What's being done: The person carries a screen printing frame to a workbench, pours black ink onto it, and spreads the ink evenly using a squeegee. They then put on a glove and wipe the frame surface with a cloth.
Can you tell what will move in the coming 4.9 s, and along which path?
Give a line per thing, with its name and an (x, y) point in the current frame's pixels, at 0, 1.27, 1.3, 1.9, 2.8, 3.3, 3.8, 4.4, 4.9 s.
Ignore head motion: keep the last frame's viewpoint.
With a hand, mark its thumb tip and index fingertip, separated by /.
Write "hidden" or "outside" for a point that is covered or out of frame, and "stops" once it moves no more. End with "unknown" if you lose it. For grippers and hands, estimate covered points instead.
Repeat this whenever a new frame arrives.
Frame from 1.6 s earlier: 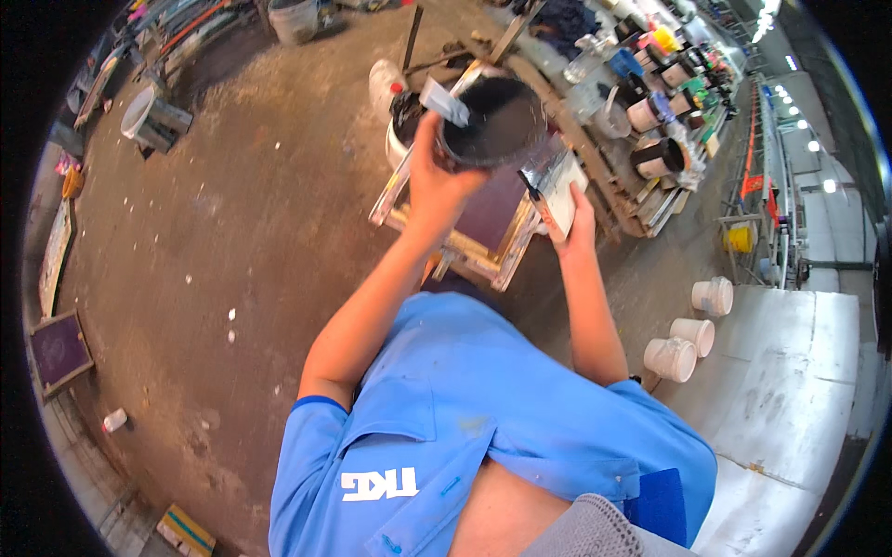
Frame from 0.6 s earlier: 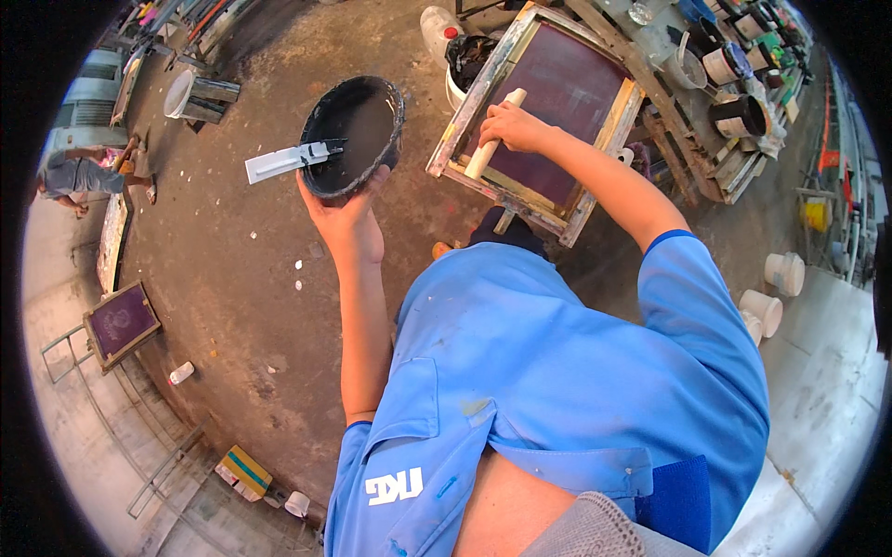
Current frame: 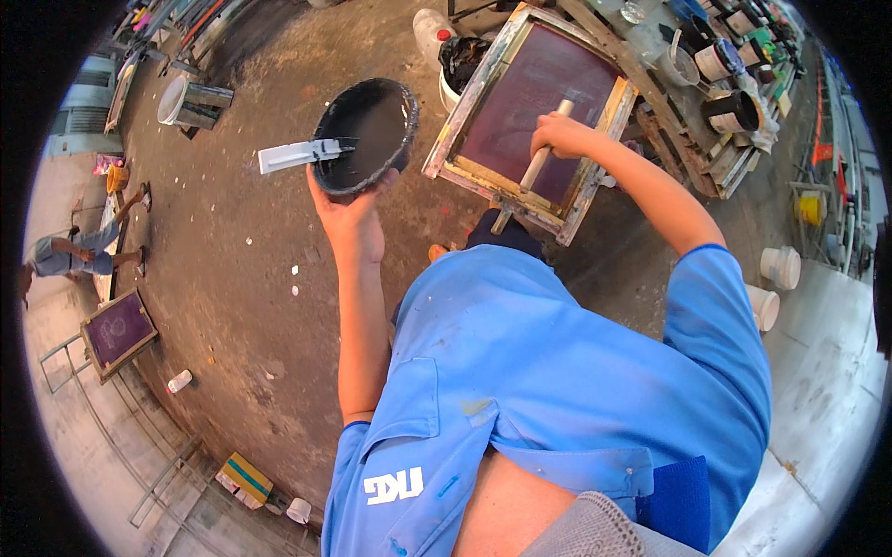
black ink bowl with spatula: (364, 138) (393, 116) (391, 116) (412, 109) (375, 155) (369, 163) (380, 184) (530, 151) (695, 180)
wooden squeegee: (546, 146) (502, 158) (497, 159) (493, 160) (485, 128) (595, 185) (551, 161) (665, 144) (740, 257)
left hand: (389, 177)/(331, 144) (395, 165)/(347, 130) (392, 168)/(344, 133) (402, 165)/(355, 129) (374, 202)/(329, 178) (380, 208)/(333, 180) (395, 225)/(347, 183) (539, 186)/(513, 133) (668, 211)/(659, 155)
right hand: (553, 151)/(534, 152) (511, 174)/(512, 160) (504, 174)/(504, 161) (482, 168)/(492, 162) (482, 142)/(469, 144) (593, 199)/(577, 201) (554, 154)/(549, 156) (650, 177)/(674, 148) (710, 257)/(719, 241)

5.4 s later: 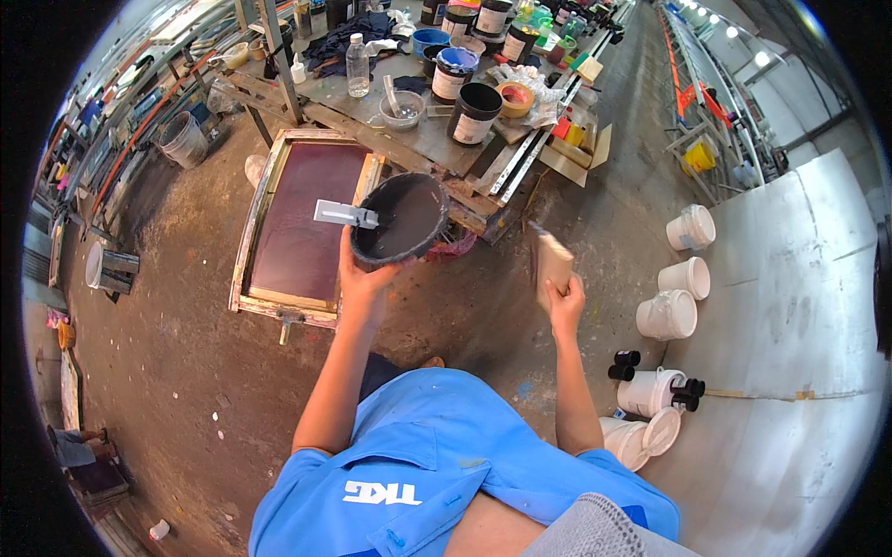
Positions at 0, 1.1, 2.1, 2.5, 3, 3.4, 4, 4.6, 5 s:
black ink bowl with spatula: (400, 220) (335, 134) (322, 81) stops
wooden squeegee: (552, 267) (509, 175) stops
left hand: (406, 260)/(370, 216) (341, 161)/(314, 151) (332, 152)/(313, 148) (283, 56)/(281, 53) (496, 57)/(507, 16) (613, 111)/(635, 71) (467, 224)/(444, 205) (502, 226)/(495, 202) (475, 324)/(449, 323)
right hand: (552, 278)/(559, 265) (531, 189)/(535, 196) (569, 314)/(570, 317) (627, 100)/(625, 98) unknown

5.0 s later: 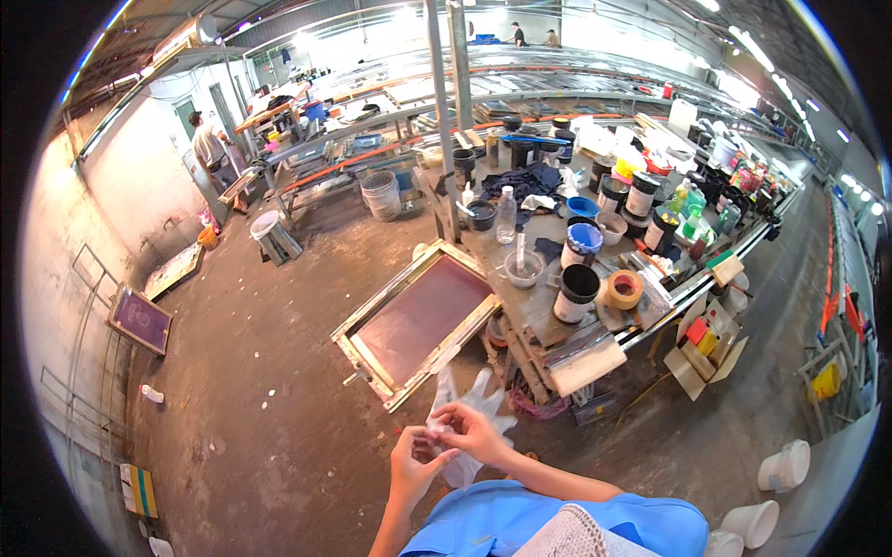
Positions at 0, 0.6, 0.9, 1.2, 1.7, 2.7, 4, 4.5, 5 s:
dark navy cloth: hidden hidden hidden hidden hidden hidden (484, 135) (535, 172) (533, 144)
left hand: (452, 453)/(433, 438) (319, 510)/(319, 511) (283, 490)/(282, 492) (248, 430)/(244, 428) (246, 369)/(242, 365) (249, 299)/(255, 294) (423, 148)/(426, 147) (525, 188)/(535, 184) (541, 137)/(542, 140)
right hand: (438, 435)/(434, 416) (315, 532)/(304, 525) (302, 501)/(293, 498) (247, 426)/(243, 422) (237, 348)/(237, 348) (273, 263)/(275, 276) (483, 137)/(489, 136) (463, 128)/(465, 133) (456, 129)/(459, 130)

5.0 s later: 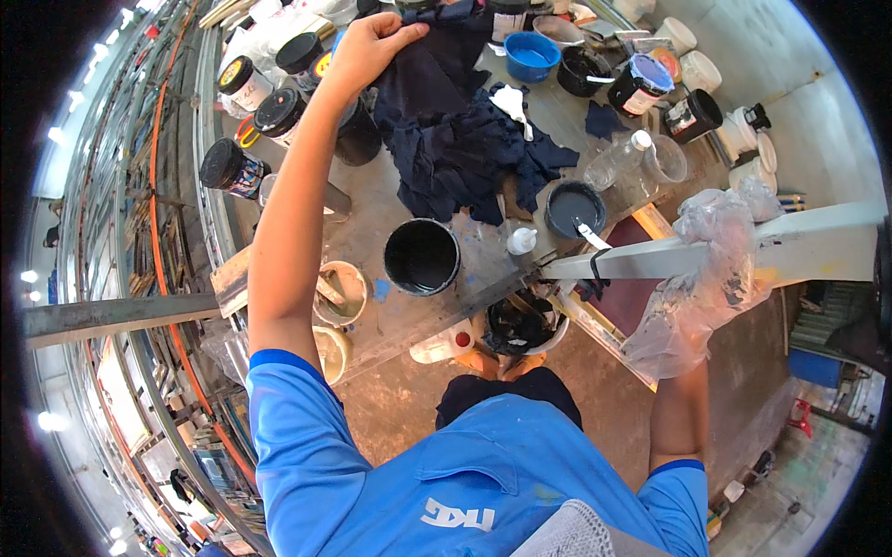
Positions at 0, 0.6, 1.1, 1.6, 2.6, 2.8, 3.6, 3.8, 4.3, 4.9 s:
dark navy cloth: (432, 58) (318, 30) (401, 73) (380, 94) (416, 236) (421, 235) hidden hidden hidden hidden
left hand: (423, 32)/(400, 45) outside (387, 1)/(384, 21) outside (435, 415)/(427, 410) (441, 441)/(437, 440) (430, 426)/(427, 420) (448, 447)/(449, 444) (423, 439)/(423, 435) (438, 441)/(438, 438)
right hand: (718, 222)/(734, 211) (702, 193)/(725, 172) (693, 188)/(716, 160) (693, 194)/(718, 171) (421, 224)/(429, 197) (422, 211)/(426, 194) (444, 225)/(448, 218) (451, 227)/(455, 221) (453, 202)/(459, 205) (454, 212)/(455, 204)

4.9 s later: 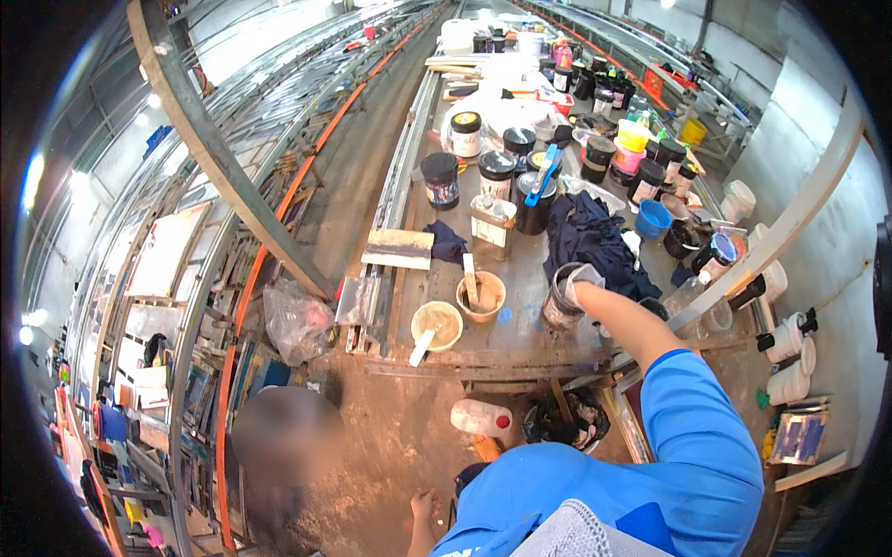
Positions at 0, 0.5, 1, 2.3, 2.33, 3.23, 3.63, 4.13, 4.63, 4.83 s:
left hand: (433, 491)/(432, 491) (427, 480)/(427, 479) (429, 472)/(427, 470) (435, 490)/(434, 488) (435, 490)/(434, 489) (431, 481)/(429, 480) (432, 477)/(430, 475) (440, 481)/(439, 482) stops
right hand: (566, 299)/(567, 297) (571, 285)/(573, 281) (565, 278)/(551, 272) (560, 277)/(558, 274) (561, 274)/(560, 271) (556, 281)/(558, 276) (570, 285)/(562, 271) (569, 274)/(564, 258) (560, 272)/(560, 264) (560, 273)/(561, 266)

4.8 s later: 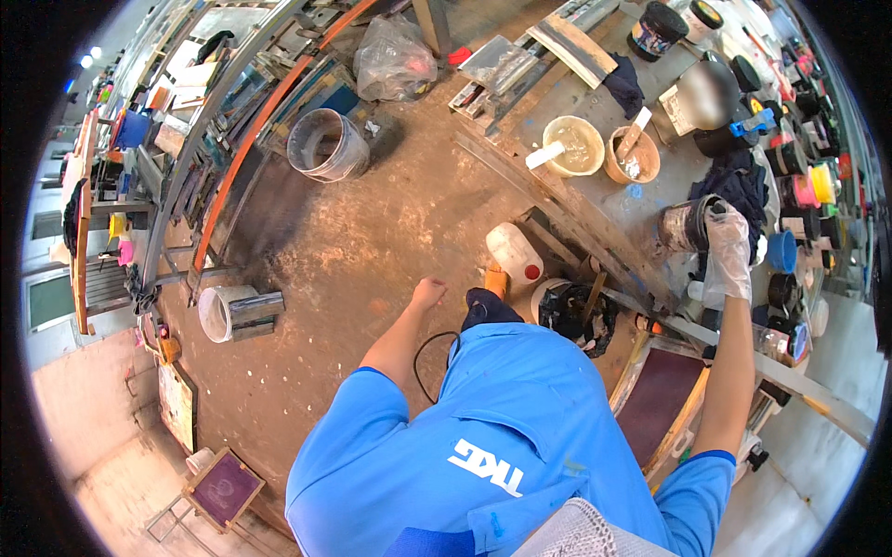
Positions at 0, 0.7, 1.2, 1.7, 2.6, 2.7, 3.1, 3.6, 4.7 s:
dark navy cloth: hidden (712, 221) (752, 347) (638, 448) (616, 447) (629, 440) (605, 447) (605, 465) (670, 429)
left hand: (446, 288)/(444, 286) (436, 291)/(436, 288) (444, 289)/(444, 288) (458, 377)/(455, 369) (558, 448)/(557, 439) (582, 433)/(579, 424) (574, 428)/(574, 419) (575, 428)/(571, 417) (592, 427)/(581, 416)
right hand: (709, 210)/(713, 205) (712, 210)/(720, 209) (780, 338)/(772, 316) (669, 461)/(685, 456) (613, 432)/(619, 422) (627, 424)/(634, 415) (593, 437)/(594, 431) (616, 443)/(616, 436) (677, 419)/(680, 411)

